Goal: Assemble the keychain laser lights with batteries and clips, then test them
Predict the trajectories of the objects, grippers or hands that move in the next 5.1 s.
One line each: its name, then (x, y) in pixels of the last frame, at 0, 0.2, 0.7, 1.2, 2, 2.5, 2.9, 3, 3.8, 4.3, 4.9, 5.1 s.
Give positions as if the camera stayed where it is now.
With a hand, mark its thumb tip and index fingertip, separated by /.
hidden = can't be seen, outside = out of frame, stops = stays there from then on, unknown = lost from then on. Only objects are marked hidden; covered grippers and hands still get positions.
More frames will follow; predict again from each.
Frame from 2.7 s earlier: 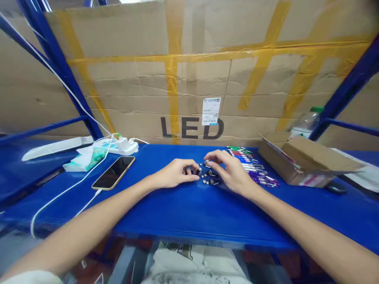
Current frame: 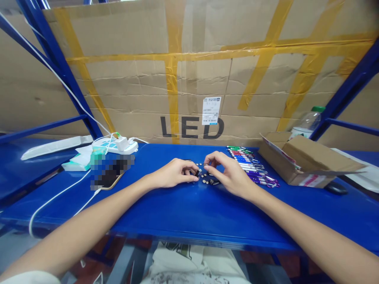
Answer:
left hand: (200, 181)/(201, 174) (200, 181)/(201, 174) (200, 182)/(201, 177) (200, 182)/(201, 176) (199, 183)/(200, 178) (201, 185)/(198, 182) (202, 185)/(198, 182) (202, 186)/(198, 181) (201, 183)/(196, 181) (203, 186)/(195, 182) stops
right hand: (206, 166)/(206, 166) (207, 165)/(206, 167) (206, 167)/(203, 166) (203, 171)/(203, 170) (204, 172)/(203, 165) (203, 176)/(201, 172) (202, 177)/(200, 175) stops

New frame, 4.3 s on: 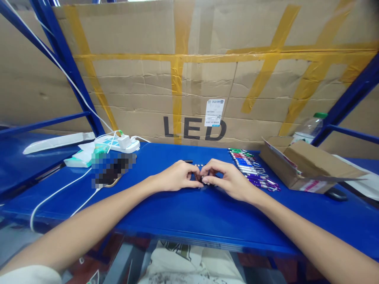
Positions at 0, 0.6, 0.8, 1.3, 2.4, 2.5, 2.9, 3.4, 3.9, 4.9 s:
left hand: (205, 187)/(197, 183) (205, 189)/(197, 184) (206, 188)/(197, 184) (204, 187)/(196, 183) (202, 184)/(199, 180) (202, 185)/(199, 180) (200, 183)/(199, 179) (196, 179)/(197, 177) (196, 179)/(197, 177) (200, 183)/(200, 179)
right hand: (203, 178)/(203, 177) (203, 179)/(203, 178) (203, 180)/(203, 178) (203, 180)/(203, 178) (204, 183)/(204, 180) (204, 182)/(204, 178) (204, 182)/(202, 179) (205, 181)/(205, 183) (204, 182)/(207, 185) (207, 172)/(206, 173)

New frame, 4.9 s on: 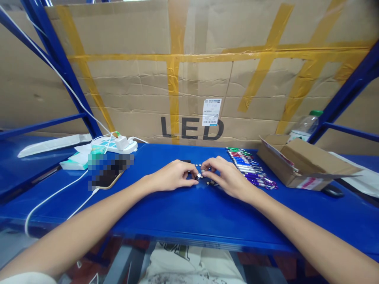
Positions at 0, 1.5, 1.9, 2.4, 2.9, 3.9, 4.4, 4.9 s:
right hand: (204, 172)/(203, 173) (205, 182)/(209, 183) (204, 178)/(208, 181) (201, 175)/(203, 175) (201, 175)/(202, 177) (208, 178)/(208, 181) (205, 173)/(202, 175) (204, 171)/(202, 172)

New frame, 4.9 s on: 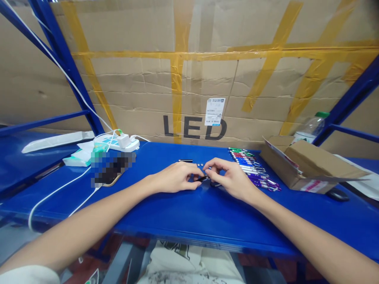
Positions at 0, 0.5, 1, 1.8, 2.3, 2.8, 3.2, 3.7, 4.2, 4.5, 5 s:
black laser pointer body: (199, 179) (200, 176) (196, 168) (198, 167) (197, 166) (197, 167) (198, 167) (198, 163) (195, 166) (198, 167) (199, 166)
left hand: (200, 184)/(200, 184) (201, 181)/(203, 179) (201, 172)/(201, 171) (205, 169)/(203, 170) (203, 170)/(203, 168) (203, 167)/(203, 173) (200, 171)/(198, 167) (200, 166)/(201, 163) (201, 168)/(203, 168) stops
right hand: (206, 170)/(204, 172) (207, 167)/(204, 169) (209, 165)/(206, 166) (212, 165)/(207, 163) (211, 165)/(208, 164) (211, 166)/(209, 166) (205, 167)/(210, 166) (207, 164)/(209, 164) (208, 167)/(208, 170) stops

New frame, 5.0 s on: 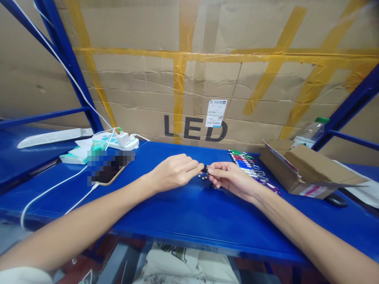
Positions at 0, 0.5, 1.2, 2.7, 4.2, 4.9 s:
black carabiner clip: (215, 186) (215, 186) hidden (208, 174) (208, 166) (208, 164)
right hand: (207, 171)/(209, 174) (208, 174)/(212, 179) (209, 173)/(211, 179) (204, 178)/(202, 183) (208, 168)/(203, 176) (207, 168)/(202, 173)

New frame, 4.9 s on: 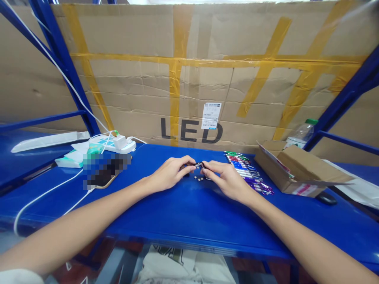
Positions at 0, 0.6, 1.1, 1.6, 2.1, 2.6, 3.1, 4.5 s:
black laser pointer body: (191, 166) (189, 167) (192, 181) (189, 196) (190, 199) stops
black carabiner clip: (204, 166) (203, 166) (207, 176) (205, 202) (206, 200) stops
black laser pointer body: hidden hidden hidden hidden (184, 172) (184, 175) (188, 162) (193, 176)
left hand: (196, 167)/(195, 166) (194, 169)/(193, 166) (198, 186)/(196, 183) (195, 203)/(190, 197) (191, 178)/(188, 174) (183, 174)/(183, 173) (191, 167)/(191, 164) (196, 182)/(198, 174)
right hand: (203, 169)/(198, 174) (205, 165)/(198, 164) (203, 165)/(213, 176) (205, 194)/(214, 196) (201, 180)/(208, 185) (202, 178)/(201, 178) (200, 182)/(193, 180) (201, 175)/(201, 173)

